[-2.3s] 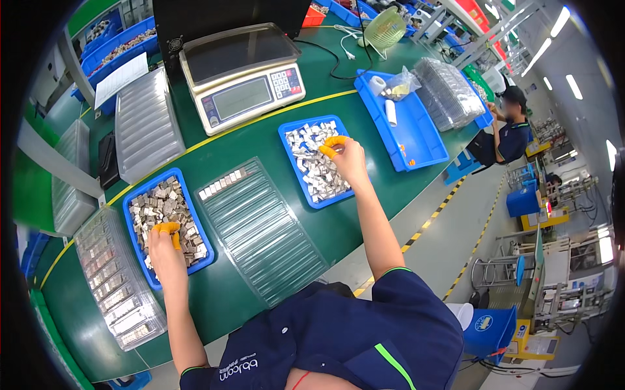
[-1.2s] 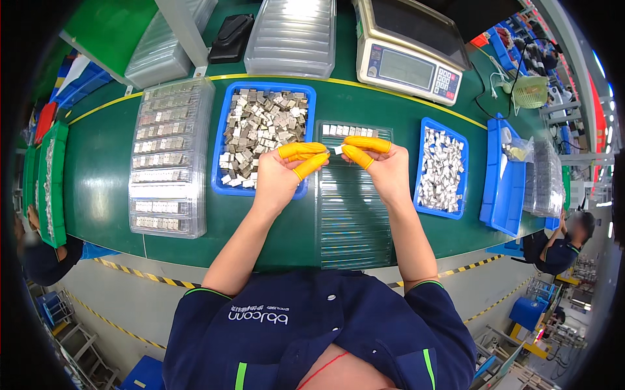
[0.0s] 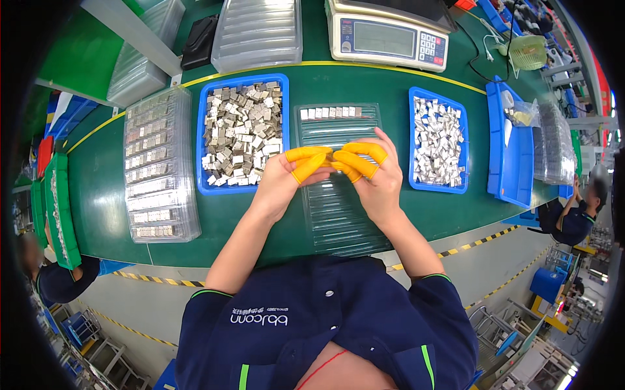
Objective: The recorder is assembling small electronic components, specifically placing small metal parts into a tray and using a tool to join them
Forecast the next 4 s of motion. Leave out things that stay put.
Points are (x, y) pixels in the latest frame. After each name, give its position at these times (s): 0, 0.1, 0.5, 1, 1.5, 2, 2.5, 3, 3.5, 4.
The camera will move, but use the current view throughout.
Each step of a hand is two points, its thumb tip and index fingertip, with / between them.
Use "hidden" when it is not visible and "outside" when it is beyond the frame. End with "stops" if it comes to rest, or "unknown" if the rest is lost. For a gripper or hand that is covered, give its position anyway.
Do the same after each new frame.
small metal connector shell: (329, 156) (331, 155) (342, 162) (356, 150) (361, 118) (363, 117) (366, 115) stops
left hand: (321, 161)/(326, 150) (323, 160)/(326, 149) (331, 159)/(332, 150) (352, 154)/(352, 145) (352, 112)/(354, 106) (349, 137)/(354, 115) (358, 139)/(363, 115) (296, 132)/(306, 105) (257, 130)/(250, 120) (270, 129)/(262, 120)
right hand: (342, 165)/(342, 154) (338, 168)/(339, 157) (350, 167)/(349, 156) (364, 161)/(355, 154) (378, 122)/(377, 114) (380, 116)/(374, 108) (400, 113)/(398, 103) (433, 141)/(437, 132) (442, 139)/(450, 135) (433, 145)/(437, 135)

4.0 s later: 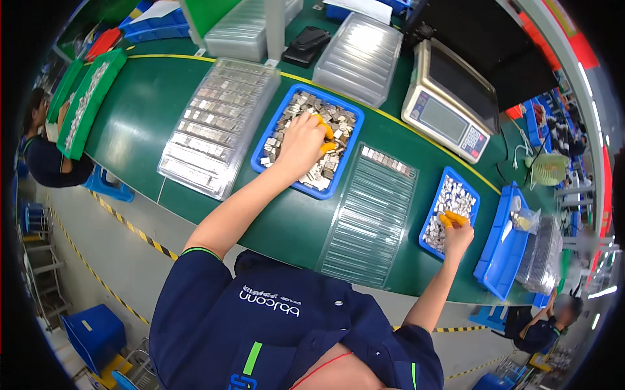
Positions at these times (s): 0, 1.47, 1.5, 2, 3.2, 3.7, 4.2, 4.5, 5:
small metal connector shell: hidden (361, 190) (361, 191) (357, 196) (361, 159) stops
small metal connector shell: hidden hidden hidden hidden hidden hidden (339, 150) (351, 168) (383, 191)
white plastic connector insert: hidden hidden hidden hidden hidden hidden (453, 213) (456, 206) (387, 195)
left hand: (330, 146)/(327, 136) (352, 195)/(357, 183) (352, 196)/(357, 184) (347, 200)/(352, 190) (318, 156)/(321, 146) (326, 147)/(324, 138) (332, 158)/(337, 145) (345, 174)/(350, 162) (376, 197)/(379, 188)
right hand: (444, 218)/(450, 212) (377, 198)/(381, 188) (377, 199)/(380, 189) (368, 205)/(369, 195) (387, 170)/(391, 163) (439, 222)/(446, 220) (453, 221)/(458, 216) (454, 213)/(457, 205) (390, 203)/(398, 191)

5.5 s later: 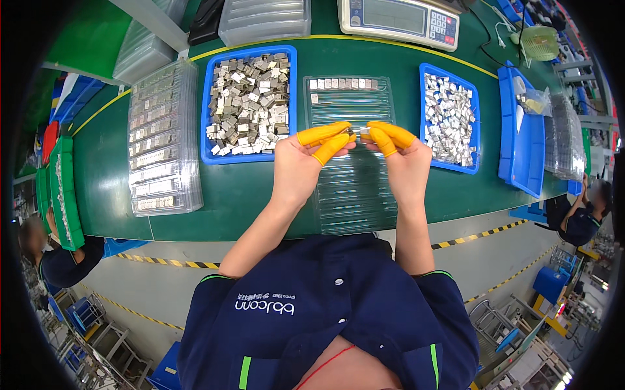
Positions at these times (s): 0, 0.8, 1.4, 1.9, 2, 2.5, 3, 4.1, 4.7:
small metal connector shell: (351, 131) (348, 146) (343, 159) (319, 131) (319, 138) (290, 123) (313, 126) (322, 97) (322, 97)
left hand: (343, 140)/(345, 127) (336, 154)/(339, 139) (332, 161)/(337, 149) (305, 134)/(313, 139) (311, 138)/(318, 150) (287, 127)/(300, 129) (306, 130)/(311, 123) (261, 132)/(259, 121) (275, 107)/(276, 91)
right hand: (369, 138)/(369, 126) (361, 150)/(361, 137) (344, 158)/(343, 148) (331, 141)/(329, 130) (327, 147)/(325, 137) (351, 124)/(355, 109) (324, 136)/(325, 123) (344, 104)/(339, 96) (437, 120)/(449, 107)

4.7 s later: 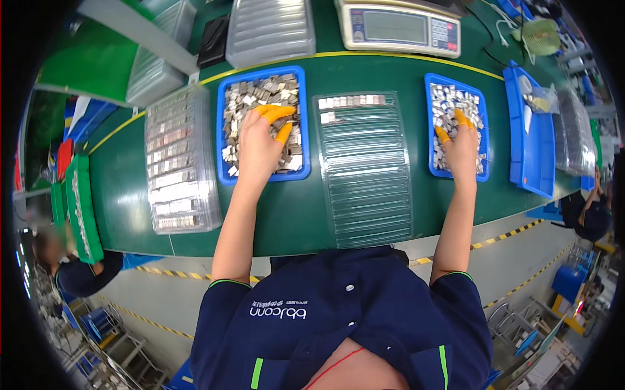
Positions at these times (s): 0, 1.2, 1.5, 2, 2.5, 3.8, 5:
small metal connector shell: hidden (322, 136) (354, 154) (352, 154) (351, 173) (341, 119) (340, 116)
white plastic connector insert: hidden (437, 121) (403, 138) (360, 152) hidden hidden hidden
left hand: (287, 128)/(287, 111) (316, 146)/(313, 128) (343, 162)/(344, 143) (342, 166)/(340, 145) (339, 179)/(343, 163) (279, 148)/(278, 134) (272, 125)/(272, 116)
right hand: (446, 130)/(457, 116) (440, 127)/(441, 116) (403, 145)/(405, 132) (364, 162)/(365, 147) (354, 172)/(349, 161) (355, 120)/(352, 114) (453, 127)/(460, 122)

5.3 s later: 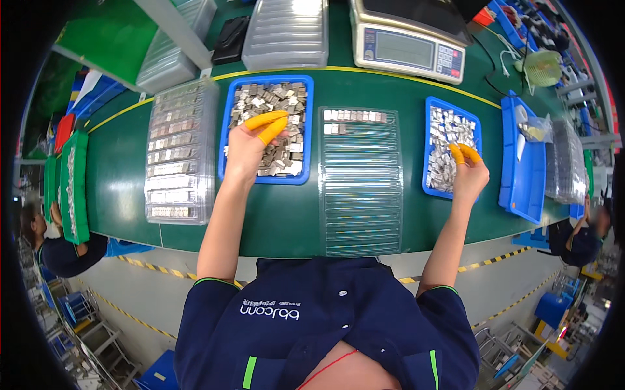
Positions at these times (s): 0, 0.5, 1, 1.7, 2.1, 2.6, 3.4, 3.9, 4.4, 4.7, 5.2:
small metal connector shell: (287, 117) (341, 146) (344, 150) (351, 169) (351, 186) (338, 178) (348, 128) stops
white plastic connector insert: (452, 146) (415, 135) (449, 135) (361, 171) (358, 187) hidden hidden hidden hidden hidden hidden
small metal connector shell: hidden hidden hidden hidden hidden hidden hidden hidden hidden (274, 126) (259, 127)
left hand: (281, 125)/(283, 114) (331, 152)/(333, 140) (335, 155)/(336, 143) (341, 176)/(342, 162) (340, 188)/(345, 176) (325, 179)/(329, 168) (274, 135)/(271, 122) (293, 138)/(283, 128) (293, 133)/(283, 128) (274, 133)/(268, 124) (259, 138)/(256, 127)
right hand: (452, 148)/(459, 145) (428, 129)/(431, 131) (443, 142)/(451, 134) (366, 177)/(365, 160) (358, 193)/(348, 179) (340, 184)/(337, 173) (388, 130)/(385, 119) (439, 158)/(445, 149) (433, 156)/(441, 149) (452, 144)/(460, 138) (450, 139)/(457, 130)

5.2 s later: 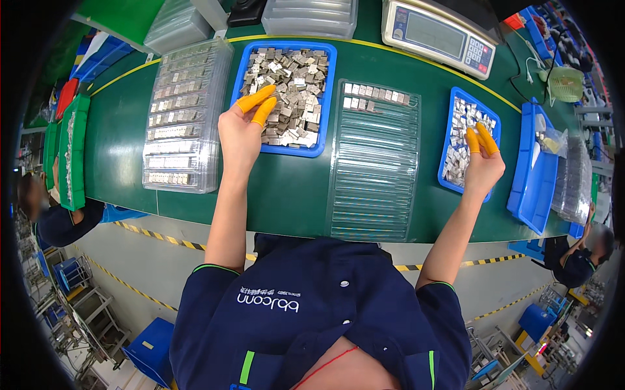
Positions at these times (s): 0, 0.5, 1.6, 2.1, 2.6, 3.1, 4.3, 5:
small metal connector shell: (275, 93) (351, 127) (362, 166) (360, 143) (336, 126) (355, 129) (375, 106) (375, 106)
white plastic connector insert: (475, 128) (386, 129) hidden hidden hidden hidden hidden hidden
left hand: (275, 104)/(272, 92) (342, 132)/(345, 117) (352, 167)/(359, 154) (356, 144)/(354, 147) (338, 139)/(340, 136) (349, 137)/(357, 135) (291, 100)/(286, 88) (277, 93)/(274, 83)
right hand: (471, 135)/(479, 127) (389, 142)/(395, 130) (366, 173)/(360, 157) (366, 153)/(369, 135) (391, 137)/(395, 118) (370, 135)/(373, 126) (463, 148)/(468, 146) (457, 140)/(462, 125)

